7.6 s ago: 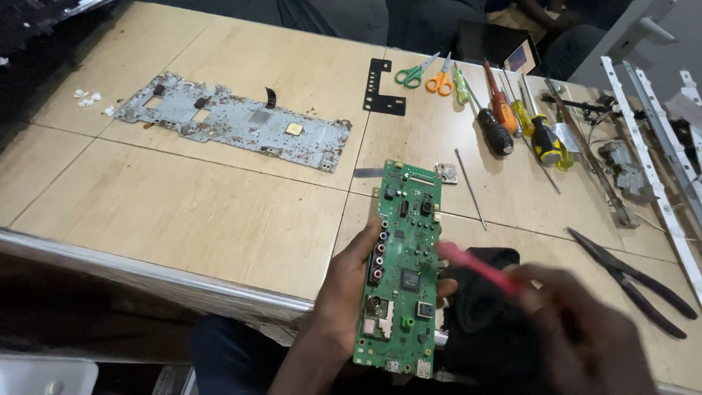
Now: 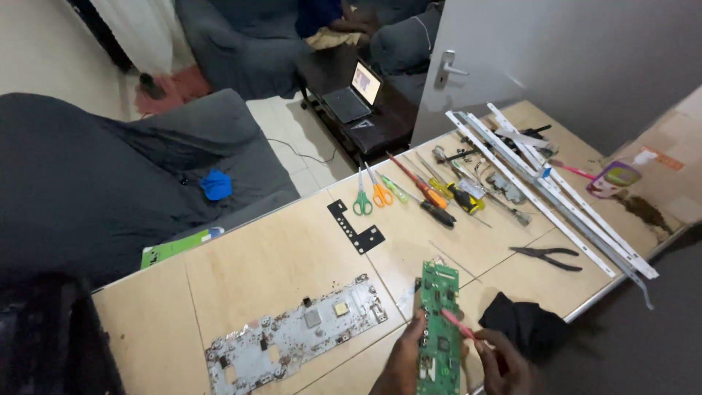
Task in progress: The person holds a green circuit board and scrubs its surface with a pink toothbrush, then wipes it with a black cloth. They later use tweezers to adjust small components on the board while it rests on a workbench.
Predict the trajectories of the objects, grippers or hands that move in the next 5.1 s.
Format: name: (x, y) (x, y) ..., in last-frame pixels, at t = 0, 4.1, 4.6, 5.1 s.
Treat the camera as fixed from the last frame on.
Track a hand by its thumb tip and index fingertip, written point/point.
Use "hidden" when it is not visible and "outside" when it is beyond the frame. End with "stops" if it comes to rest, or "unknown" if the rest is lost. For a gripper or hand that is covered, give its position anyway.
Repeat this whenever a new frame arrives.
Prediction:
green circuit board: (440, 329) (428, 316) (426, 321) (443, 329)
left hand: (419, 311)/(456, 311) (402, 307)/(432, 301) (404, 312)/(426, 304) (426, 320)/(457, 328)

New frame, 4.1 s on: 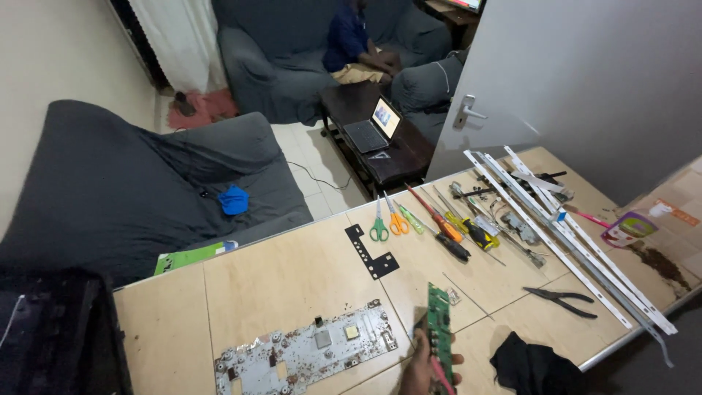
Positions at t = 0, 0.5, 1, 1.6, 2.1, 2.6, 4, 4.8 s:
green circuit board: (440, 342) (438, 347) (454, 357) (449, 343) (458, 343) (457, 342) (457, 351) (449, 351)
pink toothbrush: hidden hidden (467, 361) (496, 362) (496, 354) (487, 360) (475, 361) (474, 358)
left hand: (415, 330)/(444, 328) (417, 335)/(437, 331) (437, 346)/(468, 357) (451, 347)/(447, 322) (460, 349)/(460, 325) (454, 347)/(456, 322) (443, 349)/(450, 333) (434, 348)/(445, 326)

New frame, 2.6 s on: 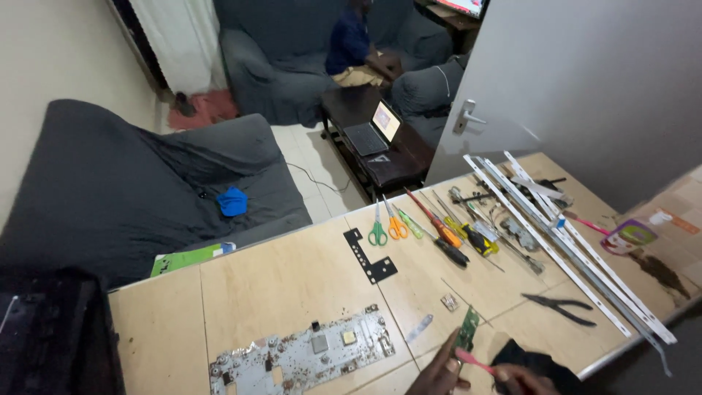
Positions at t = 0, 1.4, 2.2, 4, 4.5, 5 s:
green circuit board: (457, 351) (457, 361) (450, 361) hidden (456, 370) (455, 370)
pink toothbrush: (487, 369) (475, 370) (474, 366) (497, 369) (512, 361) (504, 344)
left hand: (455, 357)/(457, 330) (444, 358)/(450, 342) (434, 358)/(446, 335) unknown
right hand: (503, 371)/(495, 370) (486, 378)/(477, 377) (481, 370)/(476, 377) (509, 367)/(503, 372) (522, 360)/(514, 368) (512, 347)/(507, 355)

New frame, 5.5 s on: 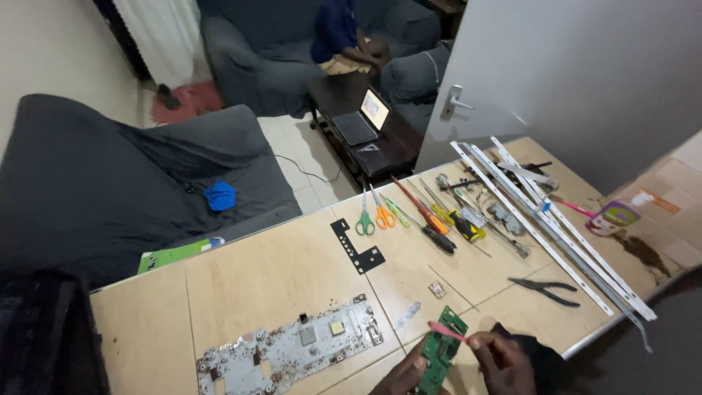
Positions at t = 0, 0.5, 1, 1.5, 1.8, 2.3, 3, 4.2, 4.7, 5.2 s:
green circuit board: (438, 357) (427, 365) (432, 370) (439, 378) (438, 377) (426, 365) (417, 354) (435, 363) (426, 366) (449, 373)
pink toothbrush: (462, 338) (500, 326) (483, 315) (482, 319) (472, 333) (473, 337) (462, 341) (469, 340) (470, 330) (560, 345)
left hand: (424, 351)/(451, 333) (415, 342)/(441, 336) (424, 354)/(437, 333) (430, 352)/(447, 336) (427, 352)/(451, 339) (406, 339)/(454, 349) (398, 336)/(436, 334) (421, 352)/(429, 324) (423, 358)/(422, 324) (432, 364)/(439, 347)
right hand: (481, 335)/(475, 340) (506, 333)/(499, 336) (494, 321)/(486, 329) (493, 322)/(488, 328) (489, 332)/(482, 338) (491, 335)/(484, 343) (471, 350)/(465, 354) (492, 329)/(491, 329) (496, 322)/(490, 324) (572, 349)/(569, 354)

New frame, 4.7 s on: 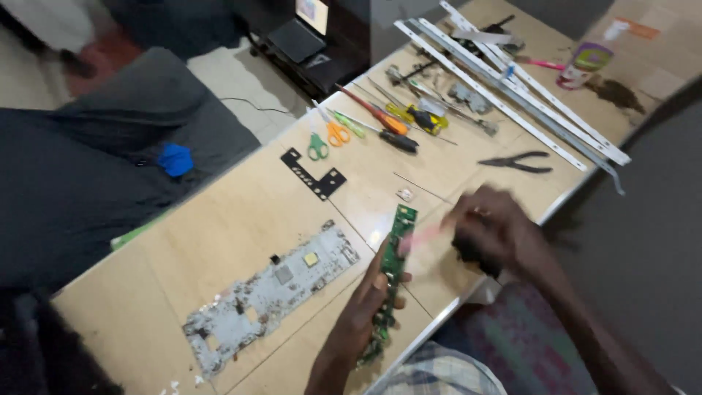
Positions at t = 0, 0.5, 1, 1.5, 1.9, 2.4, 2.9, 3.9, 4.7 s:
green circuit board: (391, 280) (406, 284) (401, 279) (393, 276) (394, 298) (398, 299) (396, 298) (361, 257) (334, 298)
pink toothbrush: (432, 233) (529, 223) (515, 236) (506, 238) (511, 238) (489, 262) (457, 259) (413, 251) (381, 267)
left hand: (382, 275)/(384, 239) (381, 283)/(397, 259) (381, 303)/(404, 247) (379, 306)/(396, 249) (382, 304)/(407, 260) (397, 310)/(400, 262) (397, 313)/(401, 264) (362, 284)/(368, 240) (321, 275)/(328, 264)
right hand: (457, 218)/(453, 221) (541, 224)/(539, 230) (525, 235)/(525, 241) (514, 238)/(516, 243) (519, 236)/(520, 245) (507, 260)/(503, 256) (472, 257)/(472, 252) (423, 245)/(429, 256) (364, 198)/(345, 153)

